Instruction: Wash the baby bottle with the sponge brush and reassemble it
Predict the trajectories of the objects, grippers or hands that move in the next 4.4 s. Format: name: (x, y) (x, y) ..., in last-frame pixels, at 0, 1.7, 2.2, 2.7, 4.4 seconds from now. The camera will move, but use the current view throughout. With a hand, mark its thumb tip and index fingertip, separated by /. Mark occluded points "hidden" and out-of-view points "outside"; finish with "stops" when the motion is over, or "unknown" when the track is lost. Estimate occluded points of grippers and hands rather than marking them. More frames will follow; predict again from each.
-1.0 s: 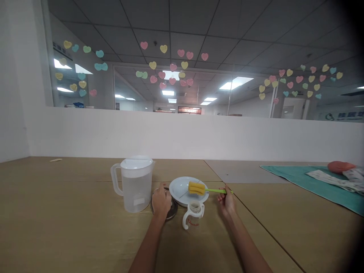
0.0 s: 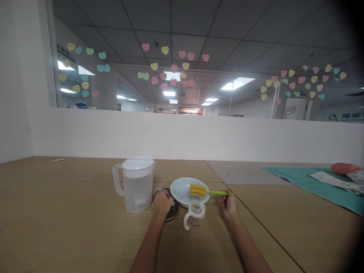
yellow sponge brush with green handle: (208, 192) (212, 191) (220, 184) (212, 185) hidden
clear baby bottle with white handles: (196, 215) (213, 218) (196, 196) (179, 190) (195, 199)
left hand: (167, 198)/(168, 197) (216, 229)/(210, 208) (199, 201)/(191, 188) (182, 192)/(186, 183) (198, 204)/(192, 188)

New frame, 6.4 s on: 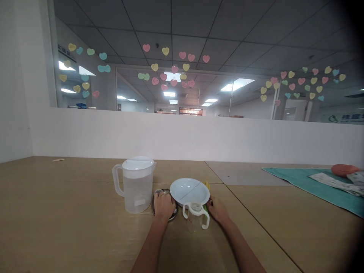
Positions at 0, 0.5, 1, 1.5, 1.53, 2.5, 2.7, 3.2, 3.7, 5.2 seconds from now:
clear silicone nipple with straw: hidden hidden (168, 177) (183, 192) (183, 193) (183, 193) (183, 193) (184, 193) (186, 194) (191, 196)
left hand: (172, 197)/(170, 201) (170, 199)/(168, 201) (169, 185)/(169, 181) (180, 193)/(184, 188) (181, 194)/(185, 188) (182, 194)/(187, 195) (183, 194)/(187, 196) (183, 195)/(186, 197) (185, 194)/(189, 194) (186, 196)/(193, 195)

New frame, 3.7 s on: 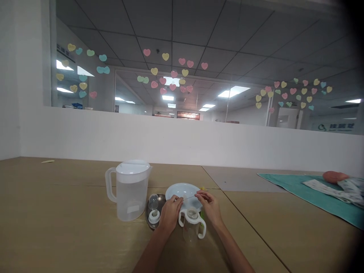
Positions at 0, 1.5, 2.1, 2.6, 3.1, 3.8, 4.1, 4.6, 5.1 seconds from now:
clear silicone nipple with straw: (183, 200) (188, 203) (191, 204) (187, 202) (191, 202) (190, 202) (178, 196) (177, 202) (179, 202)
thin wire straw brush: (192, 197) (194, 201) (197, 201) (197, 196) (198, 199) (199, 199) (205, 196) (200, 200) (196, 200)
left hand: (182, 201)/(186, 201) (183, 203)/(190, 201) (186, 204)/(193, 203) (187, 202)/(190, 202) (188, 203)/(190, 205) (188, 203)/(191, 202) (179, 199)/(182, 197) (177, 204)/(183, 205) (179, 205)/(185, 206)
right hand: (198, 194)/(198, 194) (200, 205)/(193, 194) (193, 205)/(192, 202) (208, 190)/(205, 190) (194, 201)/(193, 200) (211, 190)/(211, 194) (217, 189)/(218, 193) (205, 194)/(205, 196) (201, 197)/(201, 199)

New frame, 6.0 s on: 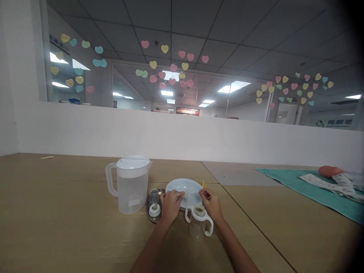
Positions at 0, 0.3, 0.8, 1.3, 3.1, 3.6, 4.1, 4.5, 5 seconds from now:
clear baby bottle with white handles: (198, 221) (198, 221) (198, 221) (198, 221) (198, 221) (198, 221) (198, 221) (196, 219) (193, 213)
white screw collar ring: (155, 210) (155, 210) (155, 210) (155, 210) (155, 210) (155, 210) (157, 202) (159, 197) (189, 194)
clear silicone nipple with straw: (182, 195) (171, 181) (178, 182) (194, 198) (201, 208) (201, 208) (201, 208) (198, 205) (194, 205)
left hand: (180, 194)/(185, 194) (176, 183)/(177, 182) (183, 186)/(183, 184) (197, 201)/(199, 201) (183, 202)/(187, 203) (182, 201)/(184, 202) (158, 202)/(163, 199) (157, 198)/(162, 197) (184, 197)/(187, 195)

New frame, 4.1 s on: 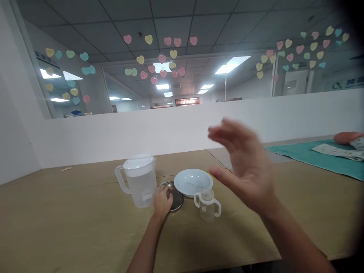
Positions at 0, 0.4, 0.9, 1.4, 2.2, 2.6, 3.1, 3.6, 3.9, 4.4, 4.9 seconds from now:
clear baby bottle with white handles: (208, 207) (204, 204) (200, 199) (202, 201) (202, 201) (201, 202) stops
white screw collar ring: (167, 194) (168, 189) (194, 182) (209, 193) (208, 188) (212, 190) (201, 192) (201, 194) stops
clear silicone nipple with straw: (208, 194) (205, 191) (201, 192) (208, 195) (206, 188) (214, 187) (200, 187) stops
left hand: (168, 193)/(172, 191) (167, 191)/(171, 189) (190, 186)/(193, 183) (207, 207)/(211, 206) (201, 198)/(206, 197) (204, 199)/(198, 183) (203, 200)/(197, 183) (206, 200)/(199, 188) (205, 200)/(199, 183) (205, 200)/(200, 187) (205, 202)/(198, 190)
right hand: (208, 169)/(222, 126) (203, 190)/(204, 185) (201, 194)/(201, 181) (209, 199)/(207, 190) (210, 190)/(210, 187) (209, 193)/(210, 184) (202, 194)/(198, 187) (211, 194)/(206, 192) (205, 201)/(201, 195) (202, 207)/(200, 196) (201, 207)/(200, 198)

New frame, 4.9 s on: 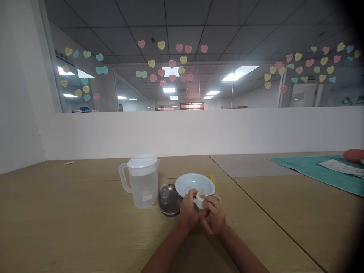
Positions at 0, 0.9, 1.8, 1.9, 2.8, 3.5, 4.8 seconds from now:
clear dome bottle cap: (165, 191) (165, 191) (165, 191) (167, 191) (182, 190) (196, 192) (201, 193)
left hand: (207, 209)/(200, 195) (206, 208)/(199, 192) (180, 189)/(177, 180) (173, 187)/(172, 181) (186, 192)/(175, 187) (195, 200)/(198, 189) (199, 204)/(194, 185)
right hand: (203, 213)/(203, 204) (202, 201)/(198, 193) (202, 202)/(201, 193) (201, 202)/(201, 193) (199, 203)/(200, 193) (200, 203)/(202, 187) (206, 200)/(205, 186)

